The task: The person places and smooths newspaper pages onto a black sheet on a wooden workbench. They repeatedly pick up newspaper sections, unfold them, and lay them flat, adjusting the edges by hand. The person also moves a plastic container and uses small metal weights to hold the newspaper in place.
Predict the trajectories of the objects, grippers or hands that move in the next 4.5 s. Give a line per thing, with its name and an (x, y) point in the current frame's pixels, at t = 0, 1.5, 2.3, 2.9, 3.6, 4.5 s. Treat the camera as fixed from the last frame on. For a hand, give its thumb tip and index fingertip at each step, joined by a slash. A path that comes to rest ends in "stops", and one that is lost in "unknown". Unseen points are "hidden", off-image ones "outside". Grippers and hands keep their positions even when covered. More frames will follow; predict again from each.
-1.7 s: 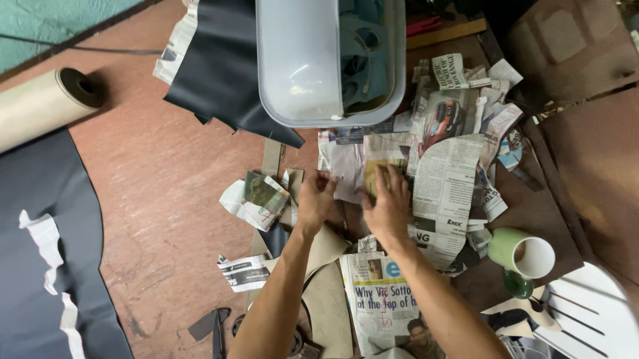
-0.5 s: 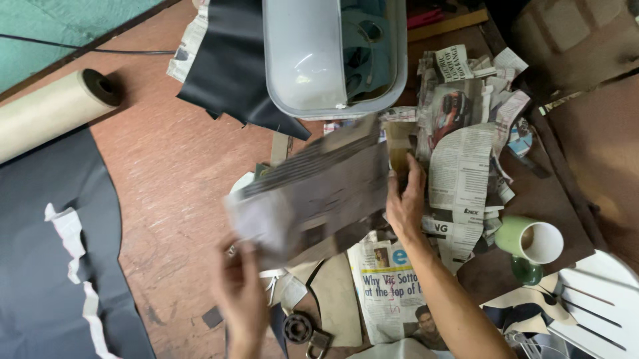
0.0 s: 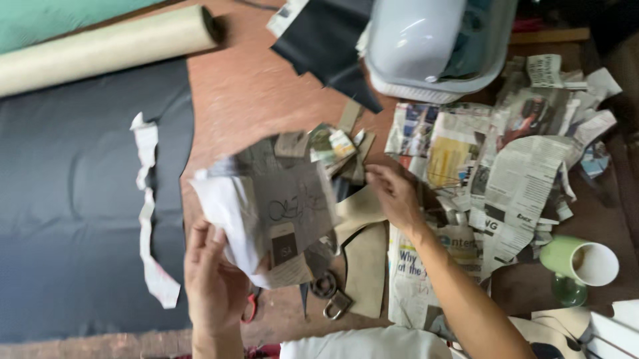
large paddle-shaped newspaper pattern with phone advert: (275, 209) (197, 207) (164, 199) (189, 207) (165, 182) (223, 168)
left hand: (216, 236)/(218, 218) (170, 195)/(184, 188) (98, 189)/(105, 188) (104, 175)/(129, 184) (51, 161)/(58, 164) (169, 184)/(169, 168)
right hand: (369, 181)/(368, 169) outside (134, 331)/(129, 313) (180, 317)/(178, 290) (194, 288)/(197, 274) (225, 292)/(230, 283)

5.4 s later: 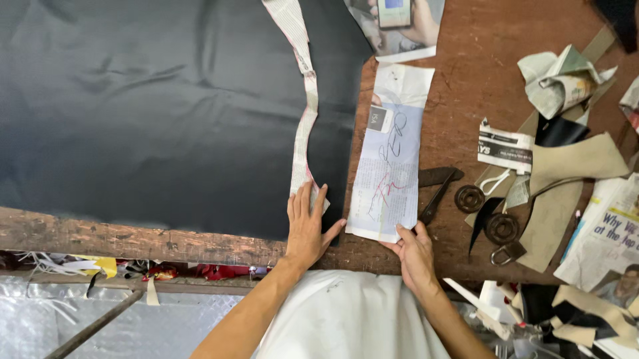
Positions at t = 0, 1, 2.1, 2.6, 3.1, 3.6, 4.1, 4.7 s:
large paddle-shaped newspaper pattern with phone advert: (402, 85) (382, 92) (376, 87) stops
curved newspaper piece with text columns: outside outside outside outside outside outside (634, 191) (632, 190)
left hand: (343, 222)/(322, 187) (325, 214)/(327, 193) (332, 219)/(319, 203) unknown
right hand: (399, 225)/(395, 216) (412, 234)/(411, 219) (619, 221)/(622, 213) outside outside outside outside outside

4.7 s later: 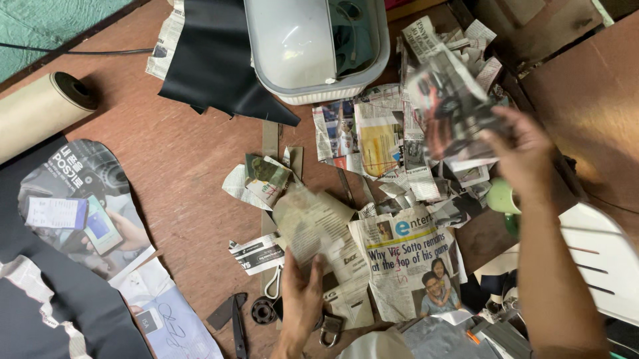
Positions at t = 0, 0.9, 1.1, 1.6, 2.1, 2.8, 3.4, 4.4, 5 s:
large paddle-shaped newspaper pattern with phone advert: (130, 264) (130, 264) (130, 264) (130, 264) (130, 264) (130, 264) (130, 264) (122, 238) (125, 240)
long newspaper pattern with red car picture: (454, 112) (585, 251) (580, 257) (325, 281) outside (95, 304) (47, 317) (97, 283) (102, 284)
curved newspaper piece with text columns: (321, 249) (415, 121) (408, 116) (408, 116) (408, 116) hidden hidden hidden hidden
left hand: (320, 258)/(311, 238) (414, 135)/(387, 101) (407, 165)/(394, 143) (353, 339)/(347, 299) outside outside/(117, 348) (10, 308)/outside (20, 227)/(0, 215) (18, 227)/outside
right hand: (487, 138)/(496, 115) (633, 280)/outside (634, 290)/(637, 264) (369, 277)/(363, 245) outside/(57, 345) (65, 271)/(55, 261) (53, 266)/(38, 246) (6, 224)/outside (17, 223)/outside

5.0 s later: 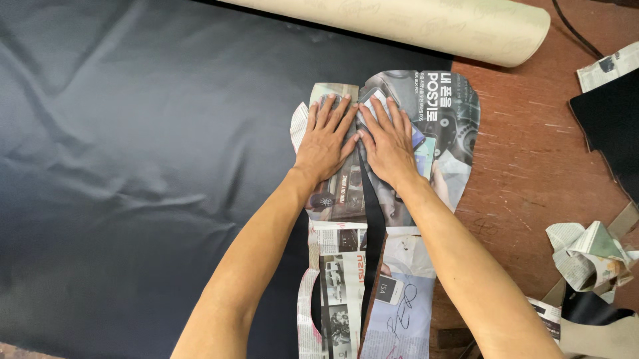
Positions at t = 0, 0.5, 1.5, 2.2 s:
large paddle-shaped newspaper pattern with phone advert: (414, 217) (417, 232) stops
right hand: (361, 134)/(363, 107) (355, 197)/(395, 161) (347, 275)/(387, 246) (377, 267)/(404, 243)

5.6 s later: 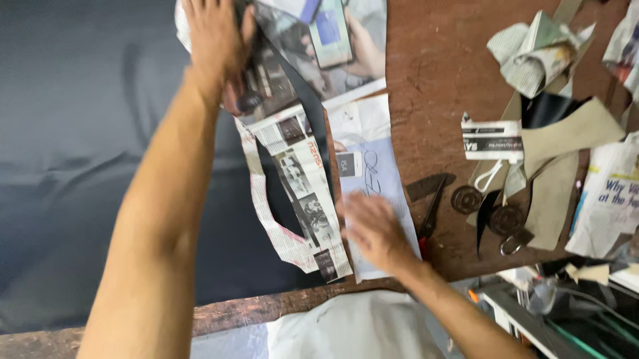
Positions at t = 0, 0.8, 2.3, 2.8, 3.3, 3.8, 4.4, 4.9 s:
large paddle-shaped newspaper pattern with phone advert: (356, 105) (367, 109) outside outside hidden hidden hidden hidden
long newspaper pattern with red car picture: (280, 125) (289, 126) hidden outside hidden hidden hidden hidden
narrow newspaper strip pattern with red edges: (254, 168) (254, 168) (254, 168) (254, 168) (254, 168) (254, 168) (233, 138) (238, 165)
left hand: (252, 18)/outside (260, 104)/(261, 94) (441, 209)/(424, 193) (435, 225)/(420, 210) (379, 265)/(368, 253) (277, 242)/(276, 224) (290, 252)/(295, 220) (296, 261)/(300, 248)
right hand: (344, 230)/(340, 204) (372, 112)/(369, 104) outside outside outside (409, 221)/(404, 206) (309, 255)/(324, 246) (340, 233)/(343, 222)

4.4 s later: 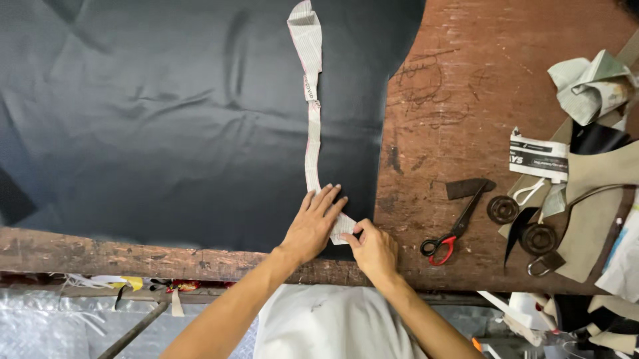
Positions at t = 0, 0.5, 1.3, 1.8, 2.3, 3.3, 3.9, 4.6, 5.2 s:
narrow newspaper strip pattern with red edges: (313, 120) (313, 140) (406, 90) (390, 127) (364, 107) (370, 120) (370, 109) (374, 102) (368, 124)
left hand: (331, 225)/(344, 198) (336, 232)/(342, 222) (430, 12)/(431, 28) outside outside (357, 192)/(368, 154) (363, 155)/(371, 129) (362, 138)/(370, 111) (341, 221)/(354, 203)
right hand: (343, 236)/(358, 233) (376, 224)/(380, 216) (385, 131)/(432, 91) (380, 161)/(377, 142) (357, 199)/(355, 194) (347, 237)/(350, 232) (346, 234)/(356, 212) (343, 233)/(356, 201) (345, 233)/(357, 200)

